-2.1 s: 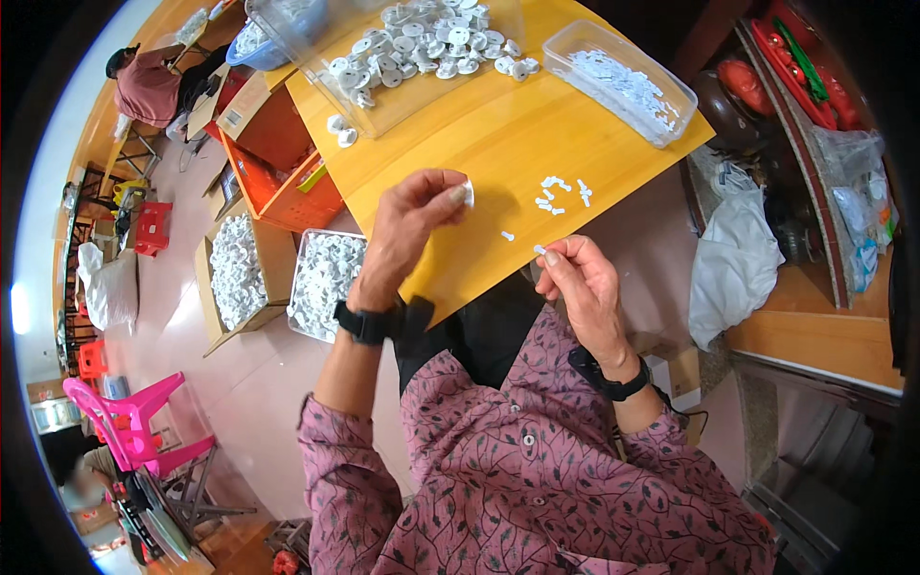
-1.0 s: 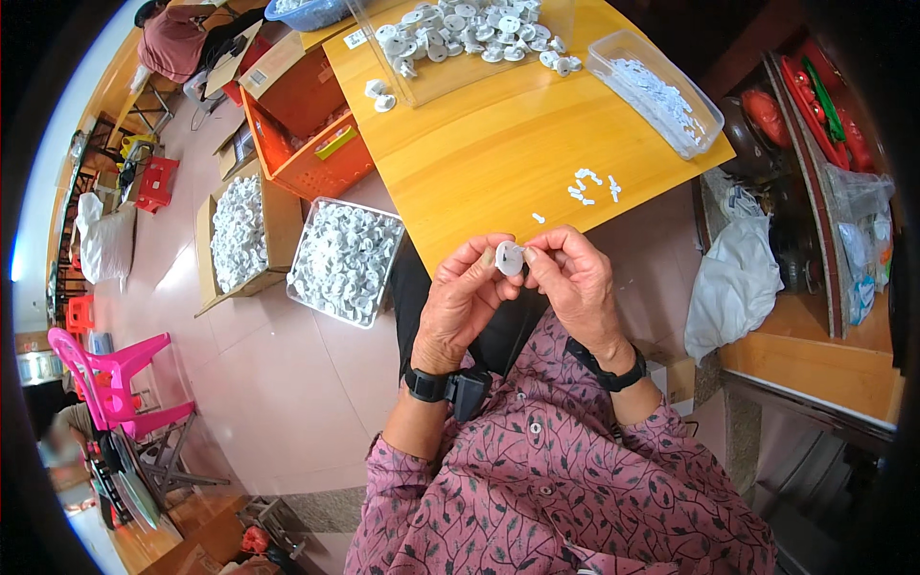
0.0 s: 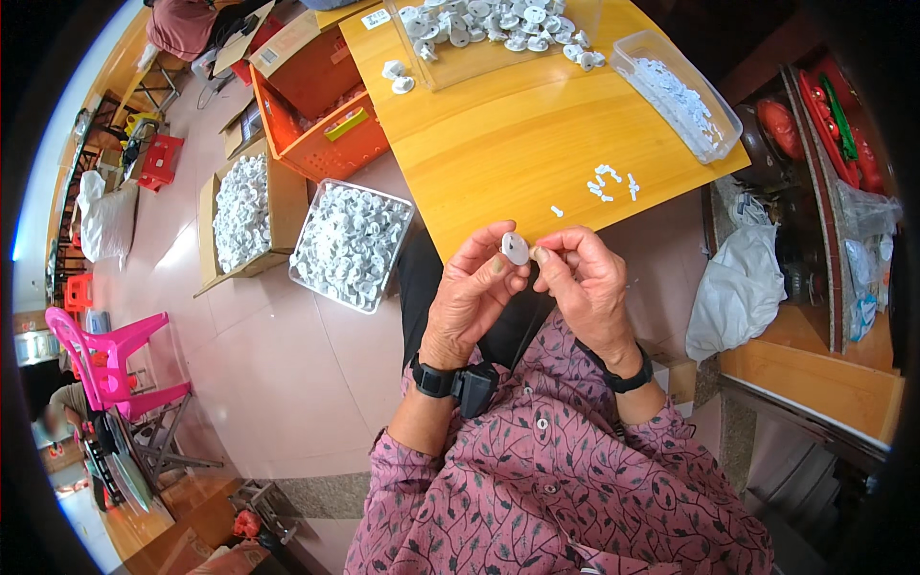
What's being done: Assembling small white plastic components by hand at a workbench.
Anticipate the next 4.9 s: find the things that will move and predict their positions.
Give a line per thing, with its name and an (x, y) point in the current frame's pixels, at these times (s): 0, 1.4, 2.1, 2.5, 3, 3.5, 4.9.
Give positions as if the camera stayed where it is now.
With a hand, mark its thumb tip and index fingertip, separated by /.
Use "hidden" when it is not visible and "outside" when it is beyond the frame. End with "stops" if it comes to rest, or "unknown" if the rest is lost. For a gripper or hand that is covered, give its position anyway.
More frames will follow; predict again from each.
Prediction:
round white plastic part: (515, 249) (516, 251) (513, 261) (510, 257) (501, 255) stops
left hand: (498, 258)/(507, 224) (503, 269)/(502, 229) (512, 278)/(510, 240) (509, 271)/(509, 236) (493, 268)/(496, 233) (495, 270)/(496, 234) (488, 270)/(490, 233)
right hand: (542, 255)/(542, 249) (536, 252)/(536, 250) (530, 257)/(534, 254) (527, 260)/(532, 257) (520, 262)/(523, 254) (520, 257)/(525, 255) (512, 260)/(515, 260)

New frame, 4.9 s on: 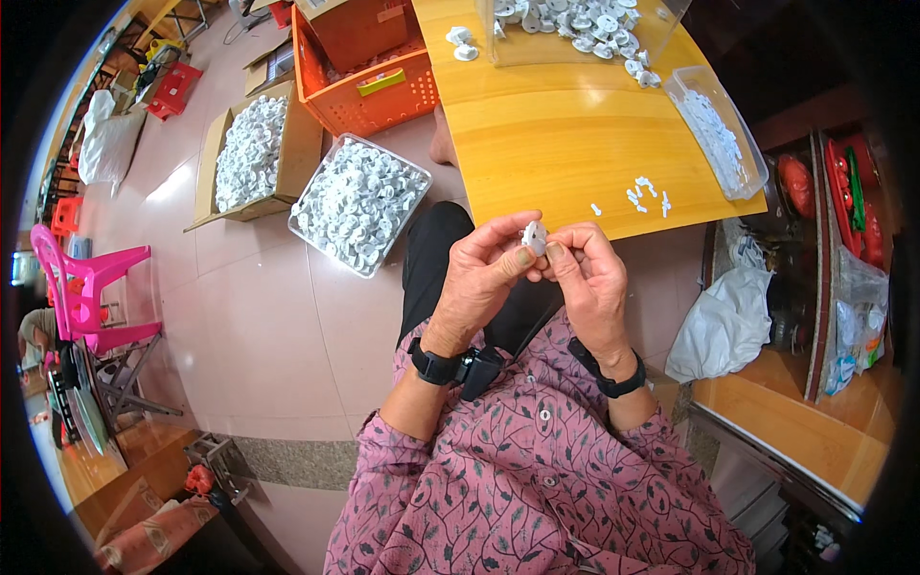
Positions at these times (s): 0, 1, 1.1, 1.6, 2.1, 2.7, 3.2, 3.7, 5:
pile of round white plastic parts: (572, 22) (572, 22) (572, 22) (572, 22) (572, 22) (572, 22) (572, 22) (570, 16) (575, 49)
small white plastic pin: hidden hidden hidden hidden hidden hidden (640, 213) (662, 200) hidden
left hand: (526, 251)/(532, 215) (392, 235)/(392, 226) (376, 244)/(377, 241) (345, 235)/(344, 234) (325, 225)/(323, 228) (372, 156)/(377, 152) (544, 40)/(528, 13) (536, 40)/(518, 4) (588, 84)/(582, 53)
right hand: (552, 246)/(553, 247) (539, 258)/(544, 262) (541, 263)/(544, 266) (549, 264)/(552, 266) (546, 268)/(550, 269) (580, 248)/(582, 247) (645, 220)/(651, 211) (664, 208)/(669, 200) (658, 199)/(663, 195)

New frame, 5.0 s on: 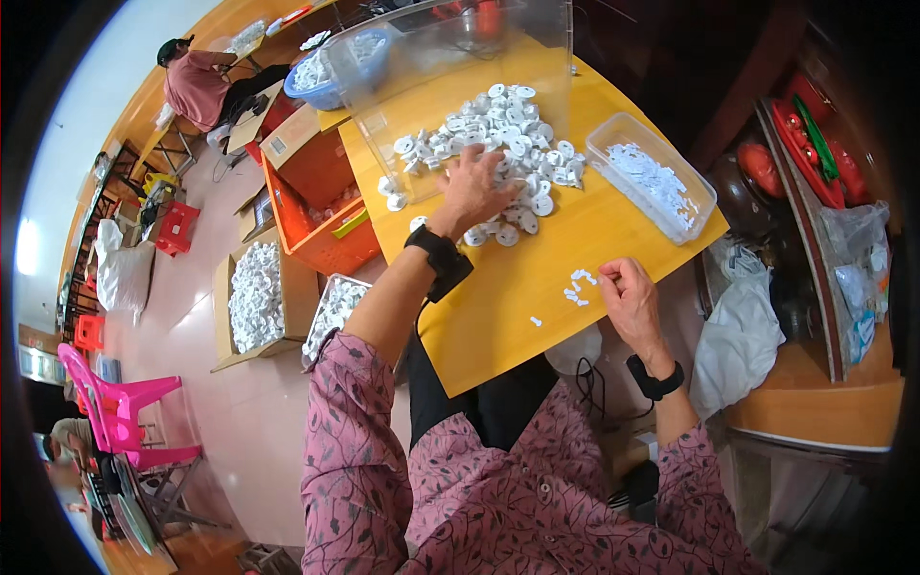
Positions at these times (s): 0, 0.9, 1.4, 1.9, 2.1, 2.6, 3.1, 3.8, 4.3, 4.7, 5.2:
large clear plastic bin: (453, 83) (451, 80) (455, 79) (481, 74) (487, 71) (503, 74) (489, 70) (482, 51) (288, 217) (271, 344) (327, 333)
pile of round white plastic parts: (496, 155) (489, 166) (489, 166) (493, 160) (498, 163) (506, 195) stops
left hand: (514, 189)/(503, 158) (391, 126)/(369, 161) (403, 166)/(393, 168) (412, 168)/(412, 182) (412, 172)/(412, 180) (419, 171)/(401, 152) (409, 158)/(392, 146) (392, 163)/(369, 147) (321, 254)/(328, 246) (327, 373)/(336, 370) (359, 375)/(369, 375)
right hand: (606, 278)/(609, 272) (621, 258)/(621, 255) (595, 232)/(598, 226) (589, 227)/(593, 219) (590, 224)/(595, 210) (588, 217)/(603, 181) (587, 222)/(604, 189) (593, 215)/(609, 181) (600, 211)/(614, 178) (607, 210)/(616, 182) (563, 314)/(557, 269)

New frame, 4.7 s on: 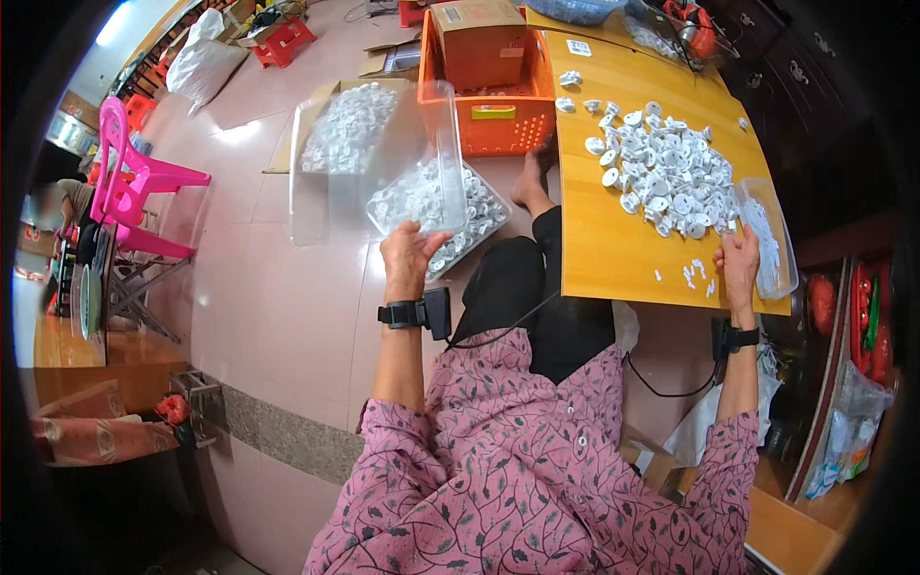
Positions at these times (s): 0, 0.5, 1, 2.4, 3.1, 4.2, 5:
large clear plastic bin: (377, 161) (416, 190) (422, 189) (427, 195) (441, 193) stops
round white plastic part: hidden hidden hidden (667, 227) (645, 249) (617, 284) (615, 285)
small white plastic pin: (658, 275) (658, 275) (658, 275) (658, 275) hidden (656, 283) (641, 301)
left hand: (414, 220)/(420, 224) (424, 246)/(429, 252) (419, 236)/(416, 249) (402, 244)/(383, 248) (579, 275)/(585, 263) (610, 287)/(616, 267) (608, 295)/(613, 264)
right hand: (725, 237)/(738, 223) (709, 276)/(720, 242) (645, 466)/(665, 431) (670, 258)/(673, 242) (656, 259)/(656, 256) (665, 315)/(664, 286) (648, 310)/(653, 307)

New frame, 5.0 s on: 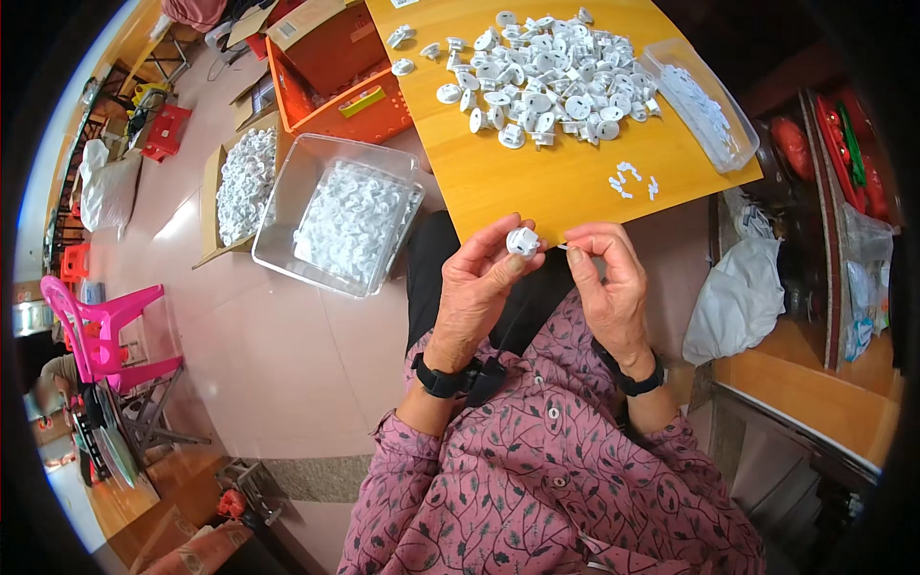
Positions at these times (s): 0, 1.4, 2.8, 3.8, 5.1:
small white plastic pin: (562, 246) (555, 244) (530, 254) hidden hidden
left hand: (518, 257)/(515, 217) (528, 258)/(533, 225) (494, 253)/(502, 236) (503, 262)/(506, 231) (509, 265)/(513, 239)
right hand: (575, 251)/(579, 246) (567, 249)/(570, 245) (537, 255)/(548, 250) stops

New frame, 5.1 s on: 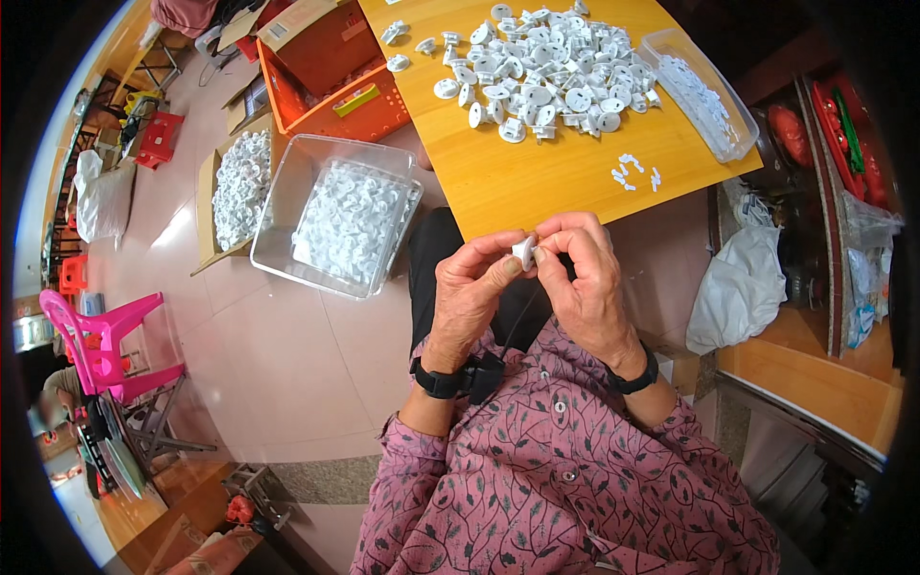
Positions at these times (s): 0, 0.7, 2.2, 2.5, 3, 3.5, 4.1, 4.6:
round white plastic part: hidden hidden (543, 132) (543, 132) (543, 132) (537, 156) (551, 213) (547, 215)
left hand: (515, 262)/(518, 234) (504, 259)/(511, 232) (361, 255)/(354, 251) (359, 232)/(344, 228) (481, 220)/(477, 207) (515, 207)/(504, 186) (534, 217)/(538, 201) (527, 218)/(535, 202)
right hand: (544, 251)/(554, 250) (541, 247)/(544, 245) (625, 188)/(626, 169) (598, 178)/(587, 143) (554, 156)/(549, 140) (541, 168)/(540, 145) (614, 213)/(616, 190) (619, 230)/(620, 199)

